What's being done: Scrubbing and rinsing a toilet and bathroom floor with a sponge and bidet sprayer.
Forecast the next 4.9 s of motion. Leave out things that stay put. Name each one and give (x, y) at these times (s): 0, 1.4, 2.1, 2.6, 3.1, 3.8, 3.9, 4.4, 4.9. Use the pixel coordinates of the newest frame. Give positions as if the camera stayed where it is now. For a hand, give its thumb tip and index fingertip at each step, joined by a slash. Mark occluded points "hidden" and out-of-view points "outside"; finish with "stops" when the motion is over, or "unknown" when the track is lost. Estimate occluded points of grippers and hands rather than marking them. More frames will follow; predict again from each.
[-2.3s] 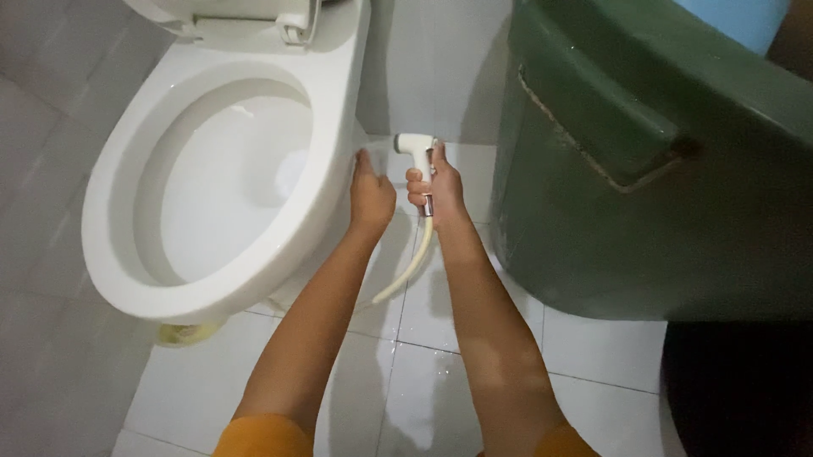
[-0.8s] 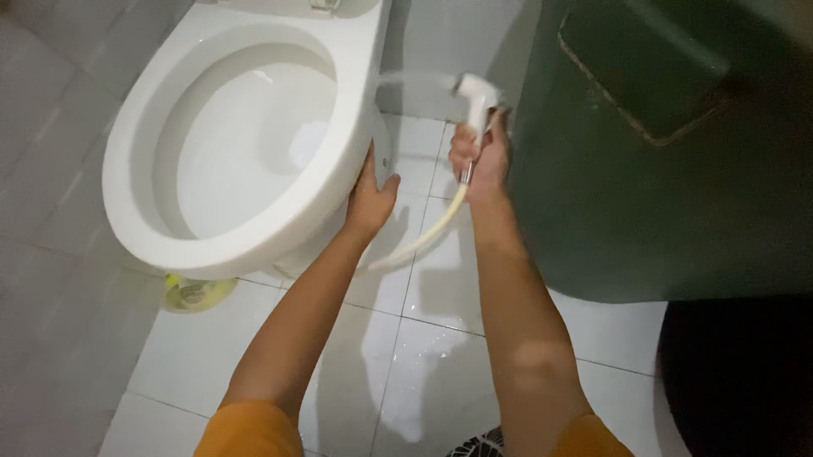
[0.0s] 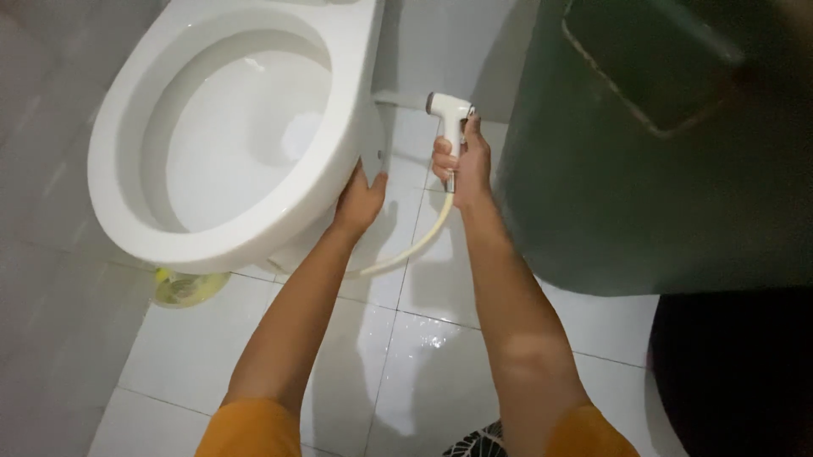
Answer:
white handheld bidet sprayer: (451, 119) (414, 214) (408, 228) (392, 218) (425, 230) (445, 228) (428, 248) (458, 227) (451, 219)
left hand: (387, 172)/(356, 142) (310, 234)/(317, 207) (264, 269)/(267, 240) (292, 251)/(297, 229) (283, 263)/(289, 245) (307, 340)/(321, 318) (313, 345)/(328, 323) (377, 263)/(393, 245) (389, 279)/(407, 257)
right hand: (479, 115)/(450, 119) (425, 213)/(399, 203) (423, 232)/(392, 217) (398, 216)/(382, 204) (440, 221)/(411, 218) (454, 227)/(433, 219) (439, 237)/(417, 234) (473, 214)/(452, 207) (464, 208)/(441, 201)

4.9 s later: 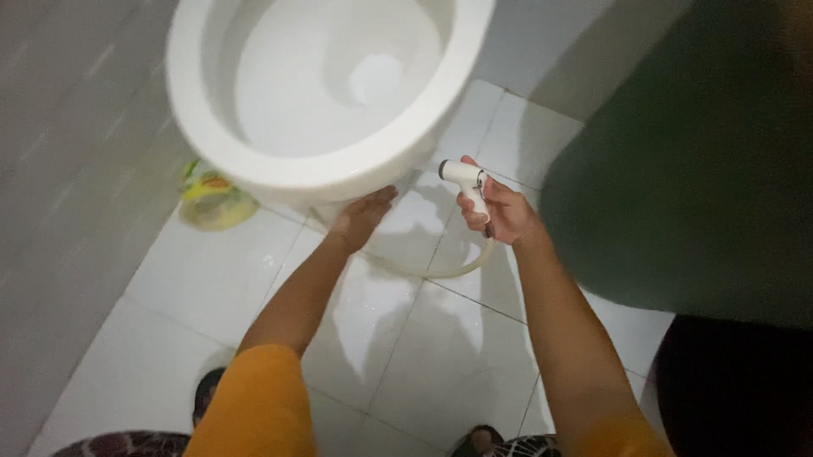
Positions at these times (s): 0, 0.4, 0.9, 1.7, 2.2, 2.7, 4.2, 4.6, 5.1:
white handheld bidet sprayer: (469, 183) (412, 227) (246, 227) (128, 108) (99, 36) outside (325, 213) (210, 135) (186, 79)
left hand: (362, 214)/(387, 198) (270, 198)/(272, 175) (232, 118)/(267, 101) (278, 51)/(281, 35) (206, 53)/(255, 61) (239, 72)/(263, 62) (374, 157)/(373, 144) (283, 88)/(315, 81) (237, 89)/(284, 78)
right hand: (490, 178)/(463, 160) (429, 232)/(406, 202) (259, 255)/(245, 205) (128, 138)/(135, 88) (105, 67)/(101, 7) outside (327, 233)/(325, 201) (215, 166)/(206, 128) (195, 107)/(179, 57)

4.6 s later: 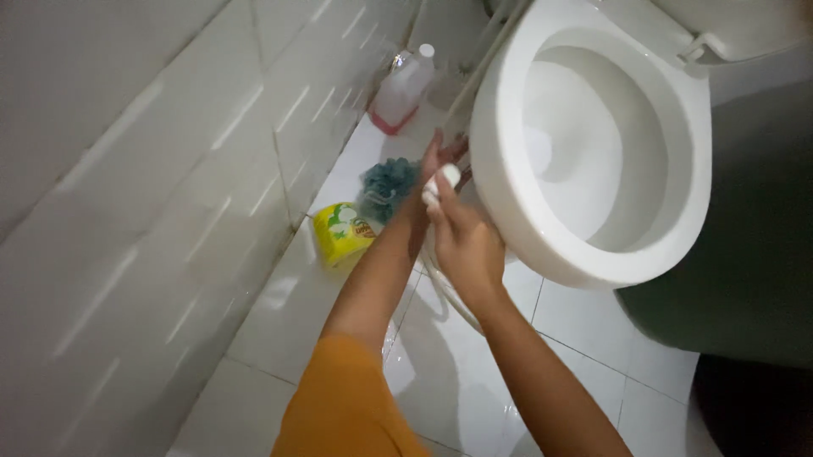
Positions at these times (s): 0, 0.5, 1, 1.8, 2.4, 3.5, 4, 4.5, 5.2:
white handheld bidet sprayer: (440, 185) (450, 131) outside hidden hidden (500, 274) (488, 276) (516, 282) (511, 312)
left hand: (440, 131)/(469, 134) (396, 117)/(439, 120) (360, 112)/(400, 112) (367, 119)/(403, 119) (365, 120)/(405, 120) (482, 162)/(480, 162) (451, 204)/(427, 195) (518, 272)/(515, 271) (503, 331)/(496, 309)
right hand: (432, 215)/(437, 177) (445, 158)/(452, 109) (482, 3)/outside outside outside/(504, 7) (498, 290)/(507, 261) (494, 297)/(493, 270) (550, 284)/(539, 263) (490, 253)/(482, 252)

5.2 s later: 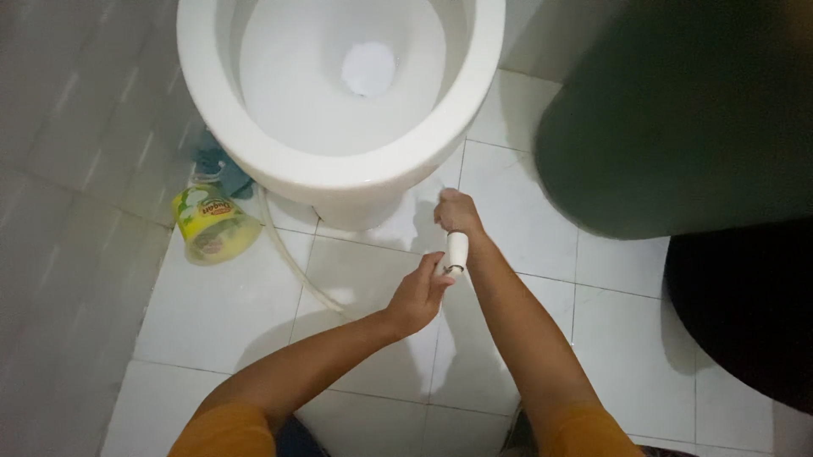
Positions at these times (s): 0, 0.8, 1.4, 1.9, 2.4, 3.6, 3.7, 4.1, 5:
white handheld bidet sprayer: (455, 255) (460, 280) (463, 283) (468, 290) (441, 248) (312, 247) (306, 220) (335, 182) (355, 186)
yellow dishwashing paste tub: (213, 223) (213, 223) (213, 223) (213, 223) (213, 223) (233, 237) (233, 232) (229, 158) (257, 93)
left hand: (450, 278)/(443, 258) (453, 305)/(451, 279) (456, 309)/(453, 282) (459, 317)/(456, 285) (438, 273)/(433, 250) (286, 235)/(274, 213) (269, 227)/(265, 202) (233, 154)/(233, 148) (270, 112)/(280, 124)
right hand: (435, 199)/(428, 203) (447, 201)/(455, 199) (437, 219)/(432, 189) (461, 182)/(476, 200) (443, 190)/(434, 196) (326, 252)/(310, 226) (321, 230)/(309, 204) (341, 190)/(339, 195) (360, 190)/(360, 173)

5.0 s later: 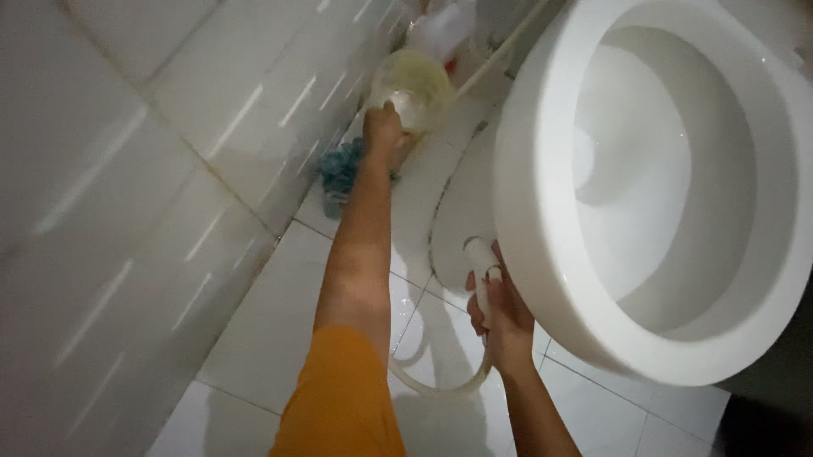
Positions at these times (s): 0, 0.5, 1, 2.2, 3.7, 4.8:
white handheld bidet sprayer: (484, 264) (455, 250) (443, 333) (467, 355) (458, 361) (462, 351)
yellow dishwashing paste tub: (412, 91) (428, 107) stops
teal mesh bath sponge: (343, 175) (368, 166) (420, 264) (402, 289) (410, 281) (384, 274)
left hand: (392, 102)/(389, 113) (364, 175)/(378, 138) (417, 245)/(403, 211) (385, 261)/(380, 260) (414, 299)/(389, 245) (399, 257)/(376, 250)
right hand: (494, 277)/(491, 250) (465, 265)/(467, 230) (456, 356)/(451, 302) (489, 375)/(464, 337) (475, 376)/(455, 329) (484, 371)/(462, 319)

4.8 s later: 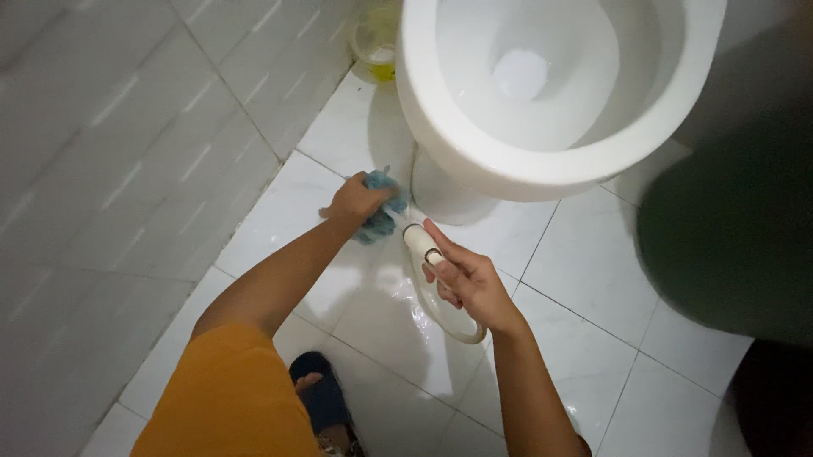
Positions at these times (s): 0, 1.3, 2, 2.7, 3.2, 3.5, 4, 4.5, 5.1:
white handheld bidet sprayer: (424, 248) (432, 235) (429, 239) (438, 217) (442, 216) (440, 215) (440, 213) (443, 210) (446, 217)
teal mesh bath sponge: (379, 207) (383, 195) (387, 181) (353, 117) stops
left hand: (395, 196)/(378, 194) (400, 178)/(376, 172) (393, 158)/(372, 157) (398, 151)/(383, 150) (399, 143)/(404, 156) (400, 149)/(399, 150) (416, 155)/(406, 150) (402, 154)/(403, 146) (410, 158)/(410, 149)
right hand: (438, 259)/(429, 226) (448, 246)/(440, 212) (445, 244)/(435, 215) (458, 222)/(447, 192) stops

